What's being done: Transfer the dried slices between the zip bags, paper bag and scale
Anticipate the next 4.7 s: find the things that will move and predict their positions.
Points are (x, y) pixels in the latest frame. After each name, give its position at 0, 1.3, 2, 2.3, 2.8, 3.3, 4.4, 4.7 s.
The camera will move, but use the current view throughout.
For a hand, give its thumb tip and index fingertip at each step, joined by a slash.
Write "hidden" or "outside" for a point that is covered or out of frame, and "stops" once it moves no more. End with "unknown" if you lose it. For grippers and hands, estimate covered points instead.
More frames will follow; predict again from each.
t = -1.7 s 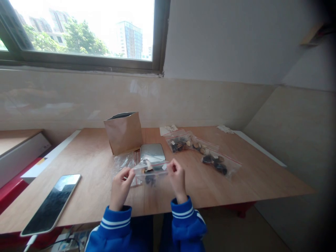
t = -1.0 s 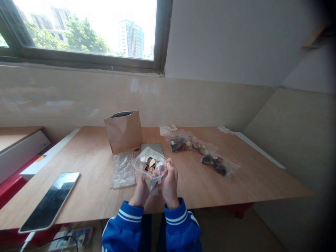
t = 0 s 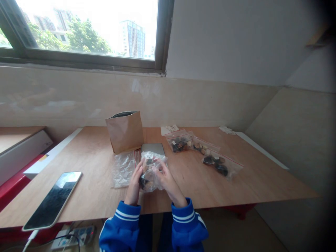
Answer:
clear zip bag: (151, 172) (137, 169) (131, 168) stops
handful of dried slices: (150, 166) (149, 165) (144, 142) (139, 103) (126, 109) (122, 115) hidden hidden
left hand: (142, 167)/(144, 160) (131, 166)/(135, 160) (128, 170)/(129, 162) stops
right hand: (153, 168)/(152, 158) (151, 163)/(156, 156) (147, 139)/(152, 134) (137, 100)/(146, 95) (122, 112)/(126, 101) (121, 119)/(117, 110) (132, 135)/(126, 132) (136, 145)/(128, 142)

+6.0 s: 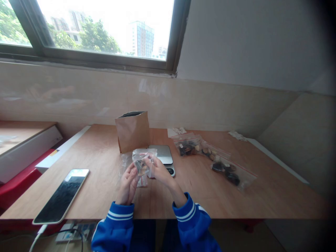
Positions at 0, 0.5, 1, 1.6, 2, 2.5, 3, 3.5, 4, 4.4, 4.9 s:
clear zip bag: (143, 163) (145, 164) (148, 163) (147, 162) (147, 162) (147, 162) (135, 164) stops
handful of dark dried slices: (142, 167) (145, 167) (147, 165) (147, 165) (149, 165) (150, 165) (151, 161) (153, 128) (139, 110) (137, 114) (133, 108)
left hand: (137, 169)/(137, 160) (142, 170)/(139, 164) (146, 174)/(141, 159) (144, 175)/(140, 159) (140, 172)/(139, 161) (143, 172)/(141, 161) (132, 168)/(126, 161) (131, 172)/(127, 168) stops
right hand: (145, 158)/(139, 155) (145, 160)/(139, 159) (152, 157)/(145, 156) (149, 161)/(148, 159) (146, 163)/(147, 160) (144, 164)/(147, 161) (151, 156)/(153, 163) (153, 124)/(157, 131) (133, 109)/(140, 111) (132, 114)/(138, 115) (130, 108)/(132, 109)

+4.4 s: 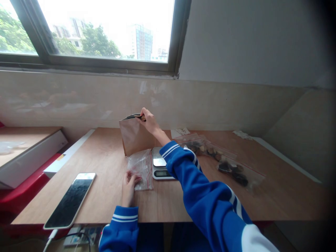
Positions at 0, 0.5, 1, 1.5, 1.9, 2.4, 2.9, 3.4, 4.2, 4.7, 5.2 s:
clear zip bag: (140, 167) (140, 167) (140, 167) (140, 166) (140, 166) (137, 166) (134, 167) (134, 168) (136, 169) (151, 170) (153, 183)
handful of dark dried slices: (142, 117) (137, 111) (136, 118) (135, 123) hidden hidden hidden hidden hidden hidden hidden
left hand: (137, 175)/(134, 171) (138, 175)/(134, 171) (137, 174)/(134, 170) (138, 174)/(134, 169) (138, 174)/(135, 169) (133, 176)/(131, 173) (129, 177)/(125, 175) (128, 176)/(125, 173) (130, 175)/(128, 171) (128, 174)/(137, 170) unknown
right hand: (137, 117)/(142, 118) (134, 111)/(136, 111) (132, 120)/(135, 119) (130, 123)/(137, 128) (127, 124)/(135, 129) (161, 135)/(157, 136) (150, 156)/(146, 156) (147, 147)/(145, 148) (146, 116)/(142, 115) (158, 154)/(153, 158) (165, 168)/(158, 169)

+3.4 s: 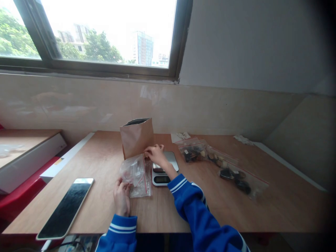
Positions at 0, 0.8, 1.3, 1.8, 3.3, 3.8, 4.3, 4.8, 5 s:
clear zip bag: (133, 173) (136, 174) (151, 176) (153, 190) (147, 172) (151, 171) (149, 180) (161, 186) (160, 192)
left hand: (127, 182)/(124, 178) (129, 181)/(127, 177) (128, 180)/(136, 176) unknown
right hand: (147, 151)/(145, 153) (147, 120)/(143, 119) (159, 159)/(153, 163) (166, 174)/(158, 175) (160, 186)/(164, 171) (166, 182)/(167, 172) (167, 193)/(164, 178) (182, 174)/(164, 174) (184, 173)/(168, 171)

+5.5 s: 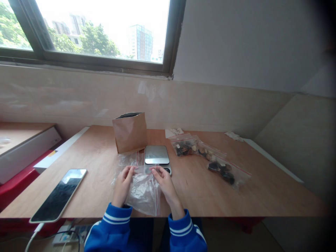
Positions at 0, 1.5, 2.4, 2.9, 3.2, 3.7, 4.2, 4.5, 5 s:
clear zip bag: (144, 190) (152, 172) (148, 182) (132, 166) stops
clear zip bag: (182, 148) (182, 148) (182, 148) (182, 148) (182, 148) (182, 146) (158, 162) (151, 171) (151, 160)
left hand: (135, 168)/(138, 169) (134, 169)/(135, 169) (137, 172)/(136, 173) (120, 164)/(117, 162) (121, 166)/(119, 161) (121, 165)/(119, 158) (144, 163)/(150, 165) (147, 165)/(150, 164) (147, 166)/(151, 177)
right hand: (153, 170)/(150, 169) (173, 163)/(168, 162) (169, 164)/(163, 166) (181, 164)/(172, 164) (184, 160)/(177, 161) (179, 153)/(178, 150) (174, 164)/(172, 162) (172, 177)/(165, 182) (149, 177)/(153, 184)

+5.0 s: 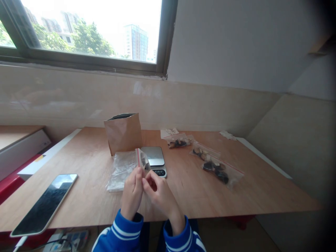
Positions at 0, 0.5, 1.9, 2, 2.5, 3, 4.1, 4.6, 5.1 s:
clear zip bag: (144, 164) (147, 168) (150, 176) (150, 175) (152, 178) (152, 178) (133, 166) (128, 169) (127, 170)
pale dried slices: hidden hidden (144, 163) (144, 163) (151, 169) (154, 170) (164, 165) (155, 144) (121, 116)
left hand: (141, 170)/(145, 180) (147, 172)/(147, 183) (140, 168)/(146, 165) (139, 168)/(143, 165) (146, 171)/(145, 173) (147, 171)/(145, 167) (123, 167)/(132, 162) (123, 171)/(127, 165) (124, 172)/(127, 167)
right hand: (143, 181)/(146, 188) (148, 177)/(150, 187) (181, 172)/(175, 188) (175, 171)/(166, 180) (154, 174)/(153, 166) (153, 173)/(154, 165) (163, 167)/(163, 163) (155, 145)/(154, 140) (125, 116)/(119, 116)

